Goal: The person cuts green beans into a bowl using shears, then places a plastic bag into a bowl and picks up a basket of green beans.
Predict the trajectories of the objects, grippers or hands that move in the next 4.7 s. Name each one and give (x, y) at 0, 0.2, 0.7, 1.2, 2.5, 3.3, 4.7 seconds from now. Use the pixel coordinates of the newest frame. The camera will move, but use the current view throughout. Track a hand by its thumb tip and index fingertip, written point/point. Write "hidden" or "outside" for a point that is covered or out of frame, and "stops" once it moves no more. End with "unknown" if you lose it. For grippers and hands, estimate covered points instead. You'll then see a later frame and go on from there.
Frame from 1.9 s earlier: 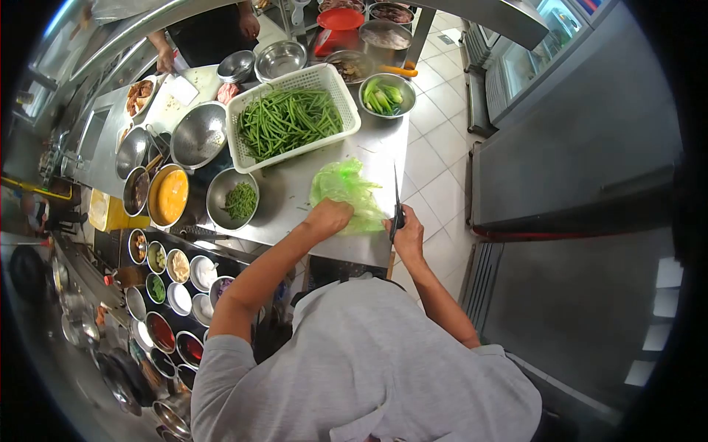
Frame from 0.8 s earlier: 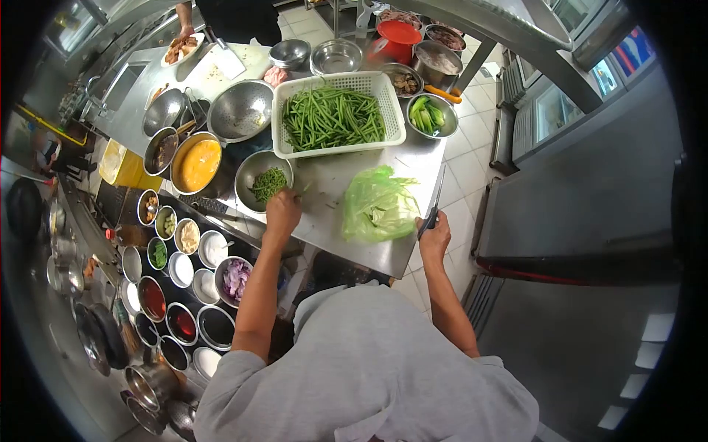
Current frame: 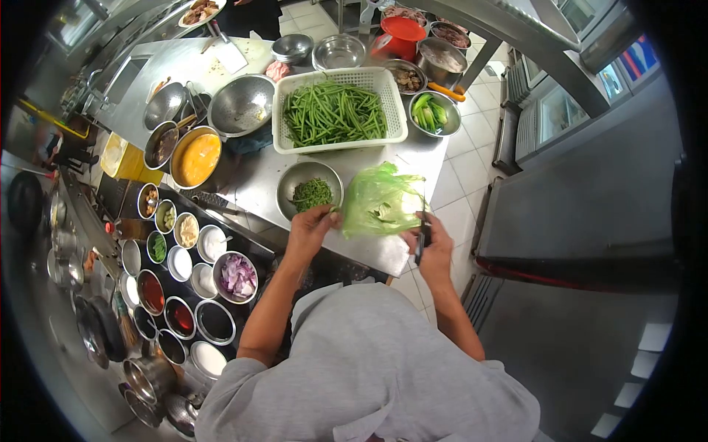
black-handled kitchen shears: (423, 224) (392, 196) (361, 187) (350, 216) (344, 217) (337, 226) (334, 224)
single green bean: (335, 211) (335, 221) (331, 220) (304, 216) (298, 185) (287, 193) (284, 199)
left hand: (334, 216)/(336, 208) (328, 224)/(333, 213) (328, 228)/(332, 229) (307, 210)/(313, 220) (299, 182)/(303, 188) (284, 186)/(284, 187) (276, 192)/(279, 194)
right hand: (404, 232)/(419, 212) (368, 211)/(383, 188) (342, 206)/(351, 182) (337, 226)/(345, 207) (337, 232)/(344, 230) (330, 242)/(338, 241) (326, 237)/(336, 240)

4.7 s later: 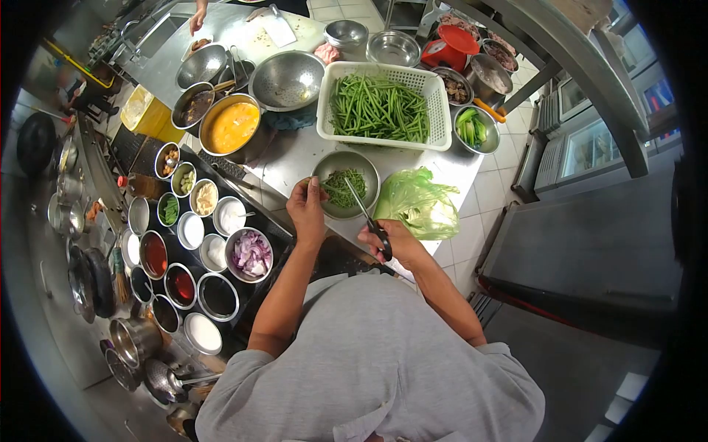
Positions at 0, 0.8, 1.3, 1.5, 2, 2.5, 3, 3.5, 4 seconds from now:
black-handled kitchen shears: (370, 220) (410, 220) (464, 224) (460, 219) (470, 227) (393, 233) (371, 227) (371, 239) (374, 235)
single green bean: (322, 186) (342, 125) hidden hidden hidden hidden hidden hidden hidden
single green bean: hidden hidden hidden hidden (412, 207) (341, 194) (329, 208) (322, 189) (329, 195)
left hand: (316, 177)/(317, 179) (346, 121)/(346, 128) (410, 221)/(410, 219) (405, 216)/(403, 215) (403, 207)/(400, 202) (347, 195)/(346, 199) (328, 207)/(328, 211) (332, 185)/(329, 189) (344, 192)/(343, 195)
right hand: (361, 232)/(368, 236) (395, 230)/(398, 225) (445, 228)/(464, 226) (445, 226)/(461, 223) (451, 230)/(470, 224) (381, 249)/(388, 237) (363, 243)/(368, 240) (364, 254)/(366, 248) (365, 251)/(369, 245)

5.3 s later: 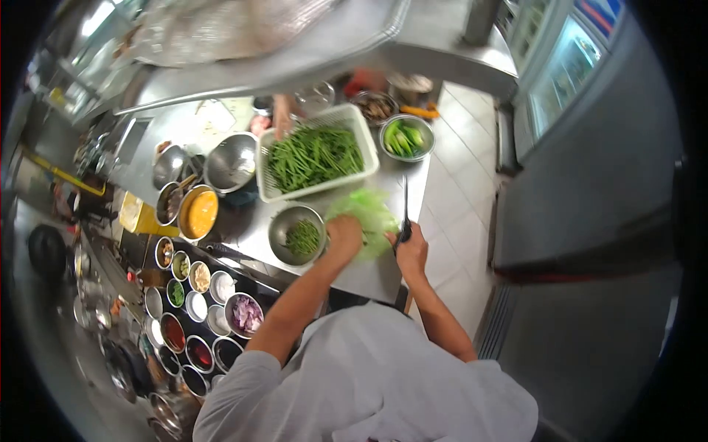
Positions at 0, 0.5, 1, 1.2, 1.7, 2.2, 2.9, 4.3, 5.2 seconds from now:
black-handled kitchen shears: (405, 220) (407, 227) (396, 219) (402, 214) (417, 221) (438, 220) (344, 204) (337, 213) (338, 220)
small bunch of green beans: hidden hidden hidden hidden (324, 215) (303, 210) (313, 210) (308, 247) (313, 247)
left hand: (351, 222)/(348, 221) (355, 228)/(354, 229) (367, 223)/(368, 222) (370, 217)/(369, 217) (292, 182)/(300, 177) (261, 176)/(270, 170) (281, 182)/(292, 179) (306, 248)/(319, 238) (316, 247)/(324, 251)
right hand: (387, 231)/(405, 221) (390, 229)/(402, 219) (377, 223)/(387, 211) (386, 216)/(396, 207) (401, 223)/(411, 211) (418, 220)/(434, 212) (336, 195)/(340, 178) (320, 232)/(329, 212) (320, 240)/(331, 218)

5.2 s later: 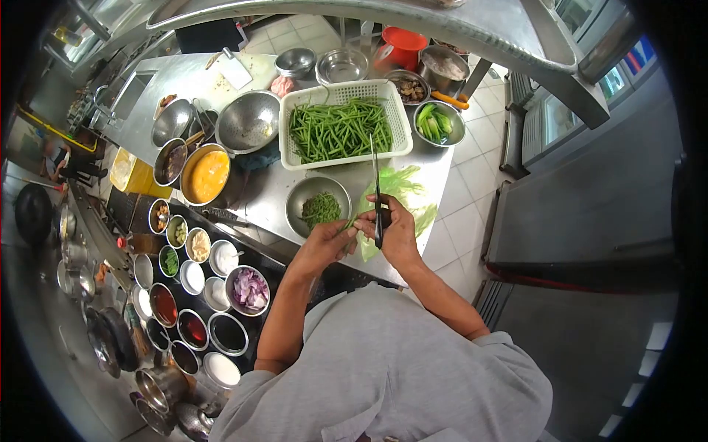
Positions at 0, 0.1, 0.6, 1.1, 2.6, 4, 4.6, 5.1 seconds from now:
black-handled kitchen shears: (378, 199) (381, 196) (374, 203) (372, 203) (365, 241) (350, 202) (346, 216) (339, 219)
small bunch of green beans: (348, 225) (349, 225) (344, 231) (341, 231) (318, 223) (341, 231) (341, 237) (336, 241)
left hand: (355, 226)/(360, 230) (354, 226)/(359, 231) (351, 231)/(355, 240) (344, 234)/(350, 240) (319, 217)/(322, 227) (343, 236)/(346, 237) (345, 245)/(347, 243) (342, 247)/(341, 246)
right hand: (358, 219)/(369, 196) (358, 218)/(370, 194) (353, 224)/(364, 201) (351, 223)/(361, 201) (361, 263)/(363, 246) (344, 222)/(351, 198) (337, 237)/(339, 209) (331, 242)/(332, 218)

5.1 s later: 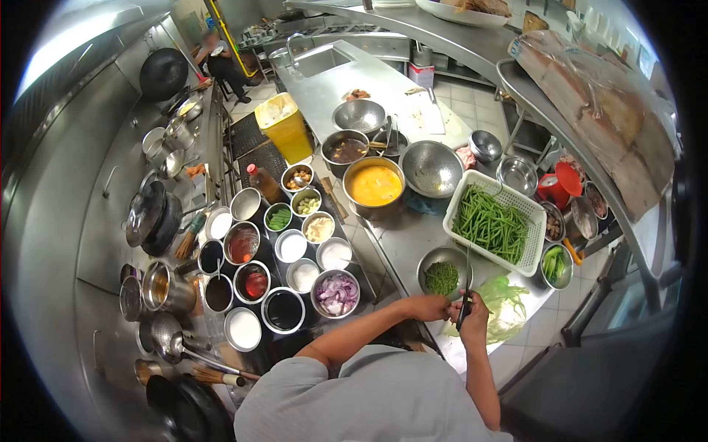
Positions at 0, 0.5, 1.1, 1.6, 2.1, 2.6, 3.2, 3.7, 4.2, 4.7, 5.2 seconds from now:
black-handled kitchen shears: (466, 294) (471, 294) (490, 291) (463, 324) (459, 315) (459, 320) (459, 316) (464, 321) (449, 319) (448, 318) (449, 313)
small bunch of green beans: (448, 308) (448, 308) (449, 300) (443, 290) (435, 287) (437, 285) (437, 287) (432, 270) (430, 261) stops
left hand: (447, 315)/(444, 314) (443, 314)/(449, 312) (449, 308)/(448, 310) (443, 297)/(439, 304) (437, 291)/(431, 296) (439, 291)/(434, 296) (435, 296)/(429, 301) (439, 257)/(445, 261) (427, 244)/(432, 244) (429, 249)/(432, 244) (432, 252)/(434, 248)
right hand: (448, 307)/(461, 290) (456, 302)/(466, 288) (473, 298)/(483, 288) (455, 339)/(456, 328) (449, 324)/(453, 322) (452, 329)/(452, 329) (450, 326)/(452, 325) (460, 329)/(457, 325) (440, 330)/(439, 328) (435, 323)/(434, 324) (439, 316)/(436, 321)

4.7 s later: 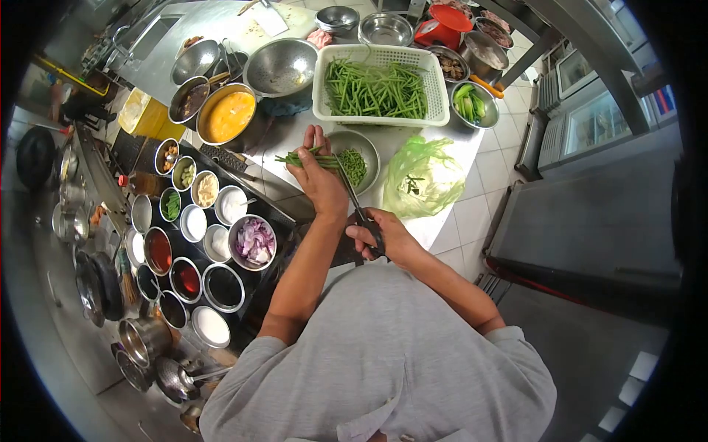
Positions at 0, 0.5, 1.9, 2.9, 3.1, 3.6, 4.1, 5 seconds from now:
black-handled kitchen shears: (361, 212) (358, 207) (363, 208) (372, 202) (399, 191) (471, 213) (458, 207) (467, 218)
small bunch of green beans: (310, 160) (311, 162) (322, 161) (323, 165) (322, 131) hidden hidden hidden
left hand: (295, 148)/(300, 141) (299, 150)/(303, 144) (323, 147)/(332, 139) (334, 153)/(336, 150) (322, 115)/(328, 113) (407, 164)/(407, 162) (390, 211)/(390, 211) (422, 208)/(422, 156)
right hand: (347, 226)/(351, 227) (345, 217)/(350, 222) (349, 221)/(357, 219) (356, 214)/(363, 215) (383, 198)/(386, 202) (450, 212)/(463, 210) (443, 207)/(460, 202) (449, 218)/(465, 209)

